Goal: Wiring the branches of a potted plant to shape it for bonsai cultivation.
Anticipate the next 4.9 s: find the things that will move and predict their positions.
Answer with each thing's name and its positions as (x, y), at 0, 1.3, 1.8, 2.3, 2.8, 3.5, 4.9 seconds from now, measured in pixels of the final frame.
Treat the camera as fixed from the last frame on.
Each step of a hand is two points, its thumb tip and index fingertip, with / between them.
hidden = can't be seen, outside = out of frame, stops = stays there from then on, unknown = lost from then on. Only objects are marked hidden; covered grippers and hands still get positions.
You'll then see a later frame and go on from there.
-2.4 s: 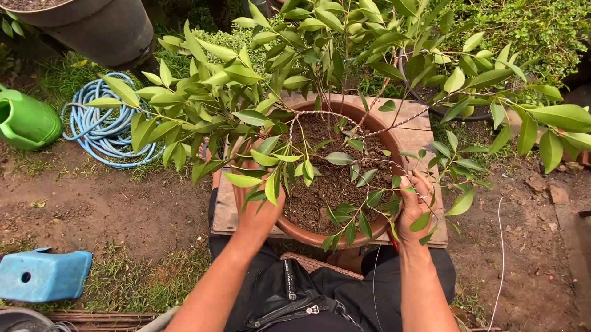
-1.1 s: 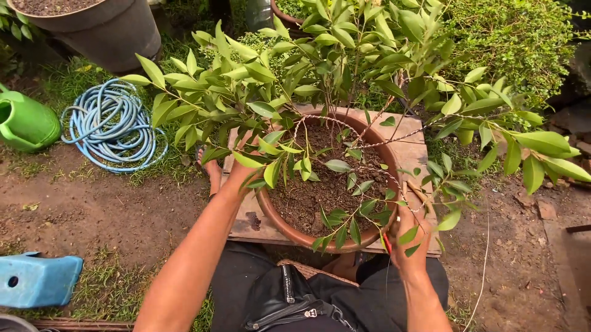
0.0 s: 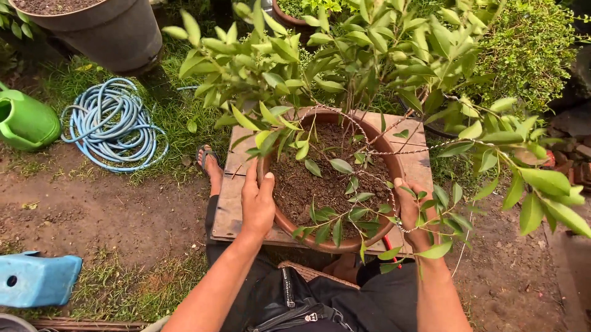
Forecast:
leafy bonsai plant in a brown pot: (331, 177) (331, 175) (326, 172) (326, 172) (325, 173) (322, 167) (328, 163)
thin silver bonsai wire: (457, 266) hidden hidden hidden hidden (443, 286) (419, 247)
left hand: (270, 172)/(259, 154) (270, 179)/(258, 164) (270, 149)/(266, 135) (278, 136)/(276, 123) (270, 147)/(263, 140) (278, 128)/(275, 119) (338, 260)/(345, 250)
right hand: (398, 179)/(395, 185) (393, 174)/(398, 183) (390, 200)/(396, 200) (385, 217)/(390, 210) (389, 183)/(388, 200) (378, 203)/(384, 205) (400, 243)/(400, 224)

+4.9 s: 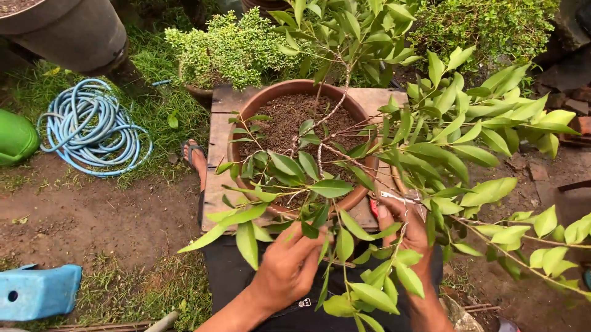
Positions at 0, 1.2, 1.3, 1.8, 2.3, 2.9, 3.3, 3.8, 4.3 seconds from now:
leafy bonsai plant in a brown pot: (304, 148) (304, 148) (304, 148) (295, 145) (289, 145) (294, 144) stops
thin silver bonsai wire: (403, 221) hidden hidden hidden hidden (347, 156) (334, 150) stops
left hand: (319, 245)/(324, 234) (336, 145)/(334, 126) (335, 143)/(333, 129) (330, 140)/(331, 132) (329, 140)/(329, 127) (322, 143)/(328, 119) (326, 150)/(329, 126) (336, 159)/(324, 121) (321, 146)/(326, 126)
right hand: (383, 220)/(382, 201) (401, 189)/(393, 172) (405, 177)/(395, 162) (397, 153)/(393, 134) (380, 150)/(384, 127) (353, 174)/(358, 153) (331, 146)/(337, 141) (337, 135)/(342, 134) (351, 151)/(348, 130)

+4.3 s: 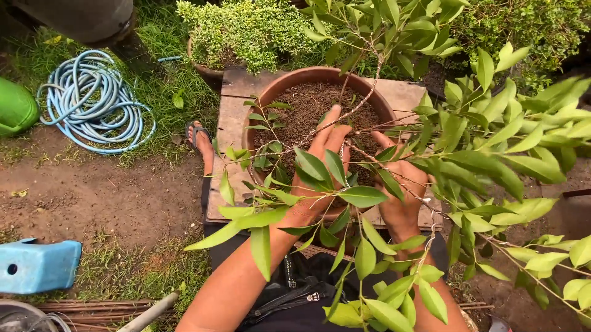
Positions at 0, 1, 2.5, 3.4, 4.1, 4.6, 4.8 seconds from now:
thin silver bonsai wire: (362, 148) (355, 148) (355, 147) (353, 145) (362, 133) (369, 133) (370, 134)
left hand: (347, 146)/(354, 125) (337, 149)/(348, 126) (326, 157)/(340, 132) (330, 166)/(336, 145) (341, 149)/(340, 144) (338, 148)/(338, 142) (335, 147)/(336, 143)
right hand: (378, 153)/(376, 131) (358, 143)/(357, 136) (359, 155)/(354, 151) (373, 152)/(367, 128) (364, 179)/(352, 160) (390, 185)/(371, 168) (400, 186)/(377, 170)

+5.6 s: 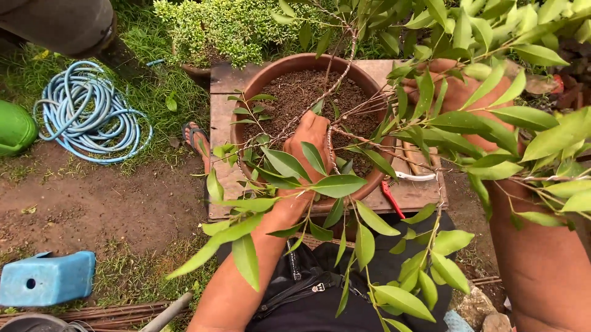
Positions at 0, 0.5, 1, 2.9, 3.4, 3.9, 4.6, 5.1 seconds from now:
thin silver bonsai wire: (368, 101) (364, 98) (344, 112) (353, 117) (354, 117) (354, 117) (358, 118) (362, 117)
left hand: (320, 130)/(323, 139) (317, 137)/(323, 140) (319, 148)/(326, 136) (324, 135)/(330, 127) (329, 137)/(331, 119) (331, 137)/(333, 126) (331, 138)/(339, 123) (329, 137)/(341, 122)
right hand: (501, 63)/(456, 72) (389, 60)/(400, 52) (365, 107)/(346, 97) (440, 201)/(439, 196) (378, 205)/(375, 189) (368, 136)/(357, 118) (355, 140)/(355, 127) (347, 139)/(352, 131)

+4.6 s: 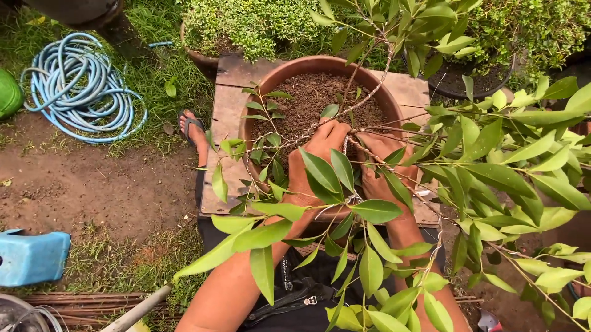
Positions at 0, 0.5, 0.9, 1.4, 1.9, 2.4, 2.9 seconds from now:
right hand: (364, 150)/(365, 137) (355, 148)/(362, 140) (348, 149)/(358, 143) (353, 147)/(354, 136) stops

